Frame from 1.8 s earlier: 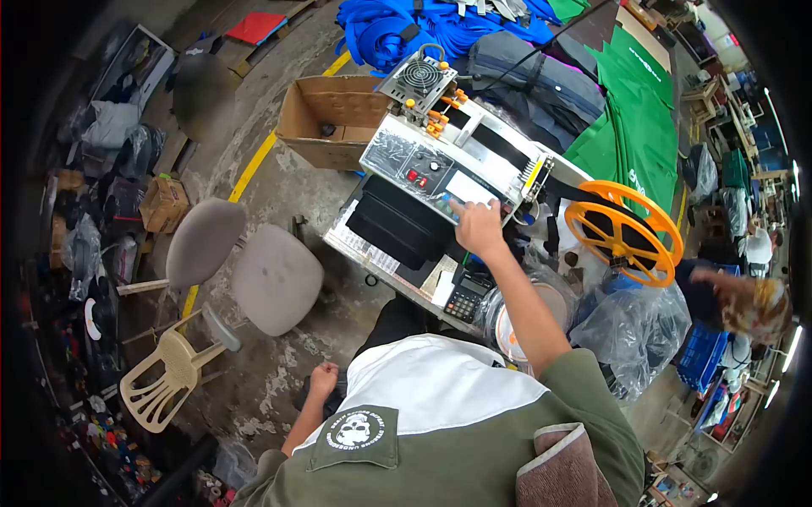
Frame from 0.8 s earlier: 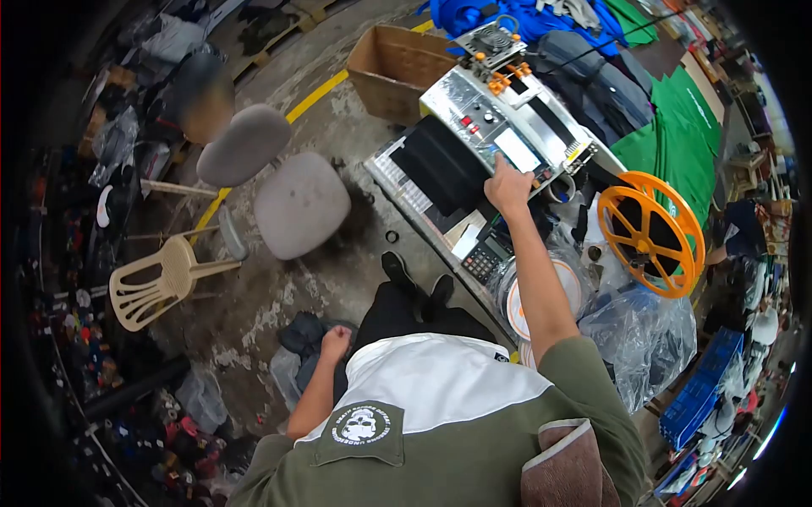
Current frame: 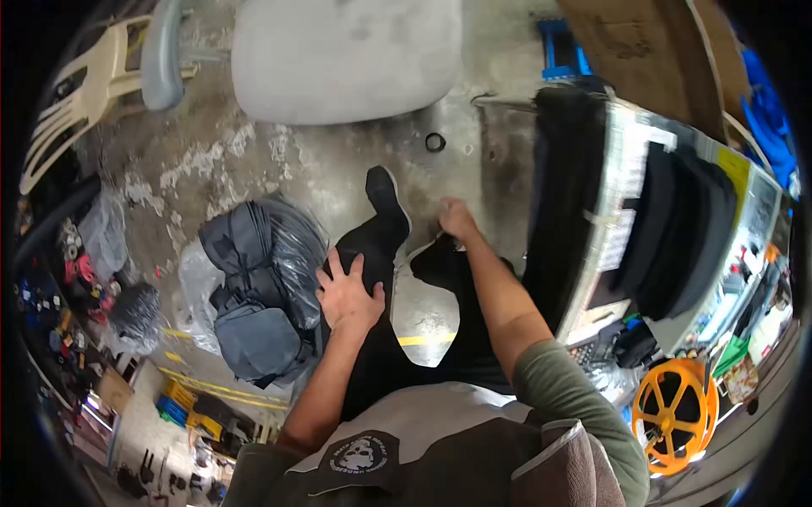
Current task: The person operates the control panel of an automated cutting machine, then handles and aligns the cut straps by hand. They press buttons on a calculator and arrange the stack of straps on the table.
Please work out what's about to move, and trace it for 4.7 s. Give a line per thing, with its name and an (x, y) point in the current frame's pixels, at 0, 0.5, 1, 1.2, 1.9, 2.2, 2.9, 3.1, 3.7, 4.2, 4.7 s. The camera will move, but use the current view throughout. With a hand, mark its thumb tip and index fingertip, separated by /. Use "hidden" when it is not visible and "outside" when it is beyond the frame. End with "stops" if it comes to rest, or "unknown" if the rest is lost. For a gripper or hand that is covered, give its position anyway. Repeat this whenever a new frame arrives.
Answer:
black strap piece: (435, 142) (435, 141) (393, 212) (432, 286) (644, 333) (648, 259) (638, 222) (654, 226) stops
grey padded office chair: (345, 53) (345, 53) (345, 53) (345, 53) (345, 53) (345, 53) (345, 53) outside (371, 53) (345, 79) (483, 84)
left hand: (377, 288)/(357, 257) (337, 257)/(316, 232) (375, 227)/(390, 180) (412, 274)/(420, 259) (658, 284)/(660, 268) (669, 197)/(682, 177) (640, 15)/(636, 6) unknown
right hand: (439, 214)/(440, 201) (426, 152)/(434, 145) (381, 226)/(401, 218) (423, 289)/(445, 291) (627, 348)/(627, 338) (620, 289)/(613, 288) (604, 268)/(593, 281) (610, 274)/(607, 279) (609, 253)/(619, 278) (604, 260)/(607, 283) (605, 245)/(610, 272)

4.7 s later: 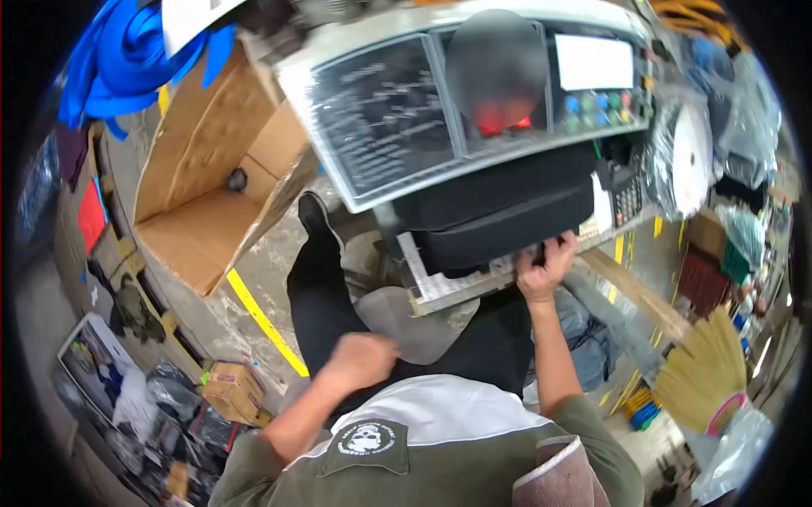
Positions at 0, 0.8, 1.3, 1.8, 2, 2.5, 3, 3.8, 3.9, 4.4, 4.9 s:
left hand: (395, 355)/(386, 357) (424, 307)/(427, 293) (426, 284)/(428, 277) (463, 360)/(465, 350) (490, 328)/(501, 312) (488, 305)/(514, 287) (474, 295)/(505, 273) (478, 296)/(506, 267) (480, 296)/(506, 266) (488, 300)/(510, 270) (490, 301)/(509, 270)
right hand: (517, 245)/(540, 233) (517, 243)/(542, 228) (523, 246)/(544, 237) (530, 260)/(543, 251) (535, 257)/(547, 246) (615, 217)/(622, 211) (606, 147)/(606, 135) (608, 145)/(609, 132) stops

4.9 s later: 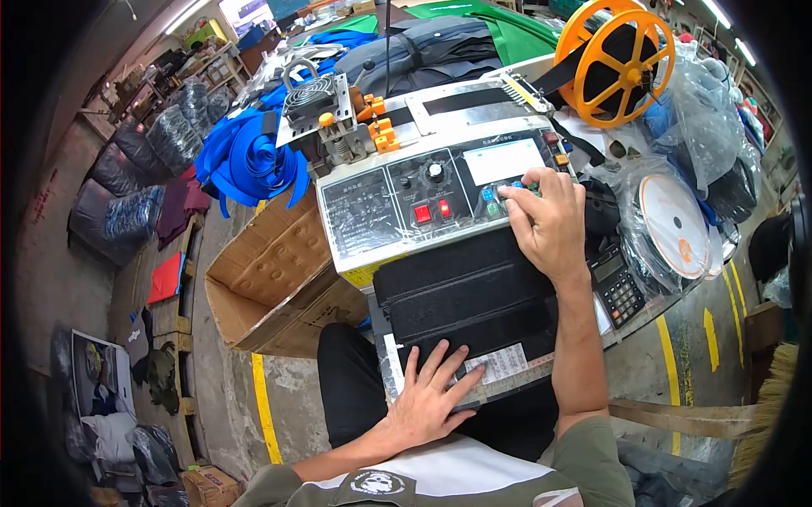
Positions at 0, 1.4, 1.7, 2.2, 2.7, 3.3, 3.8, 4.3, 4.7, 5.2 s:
black strap piece: hidden hidden hidden hidden hidden (473, 391) (486, 372) (461, 380) (441, 361) (461, 362)
black strap piece: hidden hidden hidden hidden hidden (298, 157) (278, 169) (282, 184) (423, 476) (433, 458)
left hand: (471, 415)/(483, 370) (452, 409)/(446, 374) (416, 397)/(405, 375) (291, 246)/(292, 234) (275, 177)/(303, 175) (282, 178)/(283, 176) (267, 189)/(273, 189) (239, 211)/(239, 206) (246, 429)/(237, 386) (412, 398)/(432, 366)
right hand: (513, 204)/(509, 192) (574, 195)/(573, 185) (575, 199)/(575, 182) (572, 197)/(580, 176) (575, 197)/(582, 179) (517, 347)/(519, 343) (510, 374)/(512, 367) (498, 382)/(495, 388) (474, 378)/(468, 374) (528, 360)/(525, 358)

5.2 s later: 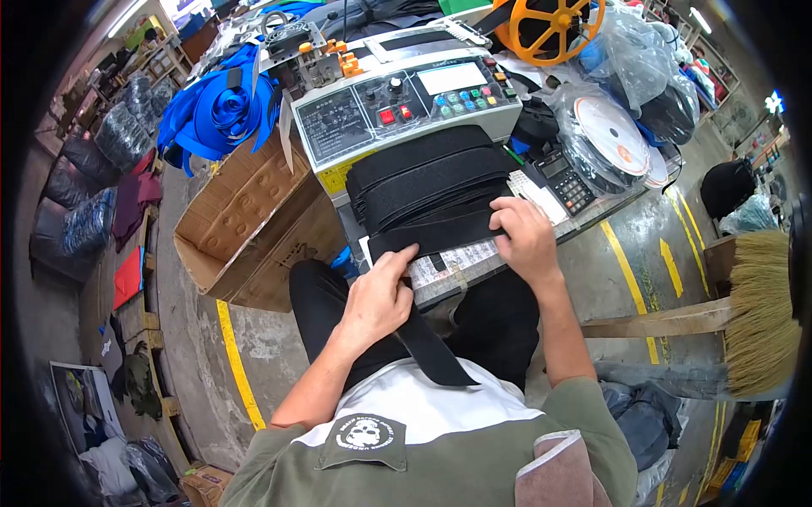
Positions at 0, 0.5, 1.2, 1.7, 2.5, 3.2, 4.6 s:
black strap piece: (438, 233) (443, 221) (491, 225) (439, 253) (440, 253) (452, 259) (444, 259)
black strap piece: (429, 347) (427, 339) (432, 351) (434, 355) (459, 287) (451, 270) (444, 264)
left hand: (396, 285)/(410, 248) (373, 286)/(377, 254) (395, 296)/(415, 268) (385, 299)/(397, 287) (402, 272)/(400, 271) (413, 254)/(415, 248) (411, 284)/(401, 254)
right hand: (498, 232)/(495, 226) (506, 224)/(511, 215) (574, 208)/(562, 213) (469, 251)/(462, 223) (469, 259)/(472, 220) (471, 278)/(471, 239) (494, 258)/(494, 223)

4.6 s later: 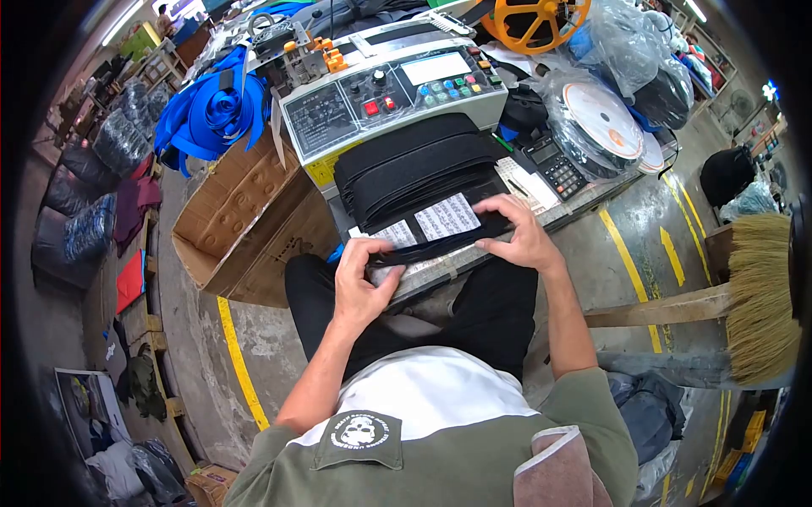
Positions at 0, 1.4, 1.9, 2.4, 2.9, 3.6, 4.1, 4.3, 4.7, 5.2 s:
black strap piece: (431, 246) (432, 239) (429, 239) (430, 229) (440, 217) (433, 222) stops
black strap piece: (431, 251) (431, 245) (428, 242) (432, 232) (442, 220) hidden hidden hidden hidden hidden
black calculator: (556, 167) (556, 167) (556, 167) (556, 167) (556, 167) (554, 152) (518, 115) (416, 143) (411, 149) (416, 151)
left hand: (399, 272)/(388, 242) (393, 265)/(374, 261) (383, 266)/(374, 240) (394, 254)/(363, 231) (403, 263)/(396, 240) (418, 256)/(420, 239) (417, 257)/(419, 238) (418, 260)/(418, 239) (418, 265)/(415, 240) (360, 261)/(361, 246)
right hand: (482, 244)/(481, 208) (477, 247)/(475, 232) (482, 238)/(481, 222) (481, 213)/(499, 185) (497, 194)/(510, 188) (567, 178)/(574, 163) (559, 140)/(562, 123) (456, 164)/(450, 145) (447, 176)/(438, 156) (448, 242)/(445, 234)

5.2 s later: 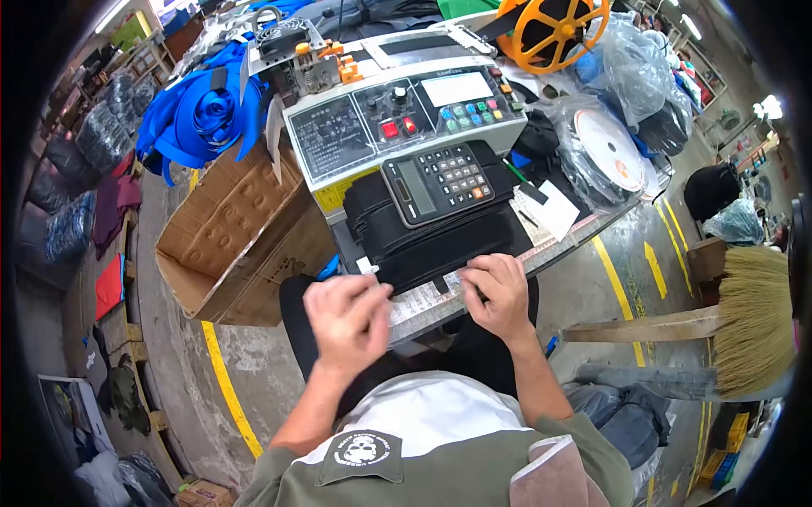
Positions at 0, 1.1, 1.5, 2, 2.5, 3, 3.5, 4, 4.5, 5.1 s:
bunch of black straps: hidden (282, 233) (302, 229) (307, 244) (225, 206) (176, 268) (163, 232) (401, 360) (451, 308) (441, 305)
left hand: (379, 304)/(383, 290) (262, 216)/(256, 220) (304, 261)/(284, 228) (300, 271)/(291, 250) (214, 246)/(207, 242) (182, 294)/(179, 294) (164, 256)/(157, 246) (391, 373)/(391, 352) (417, 325)/(412, 311) (299, 274)/(300, 264)
right hand: (467, 281)/(466, 274) (385, 326)/(384, 322) (389, 333)/(391, 327) (386, 329)/(388, 324) (378, 322)/(380, 320) (378, 327)/(382, 327) (377, 326)/(381, 325) (412, 369)/(399, 327) (488, 304)/(488, 290) (492, 303)/(491, 293)

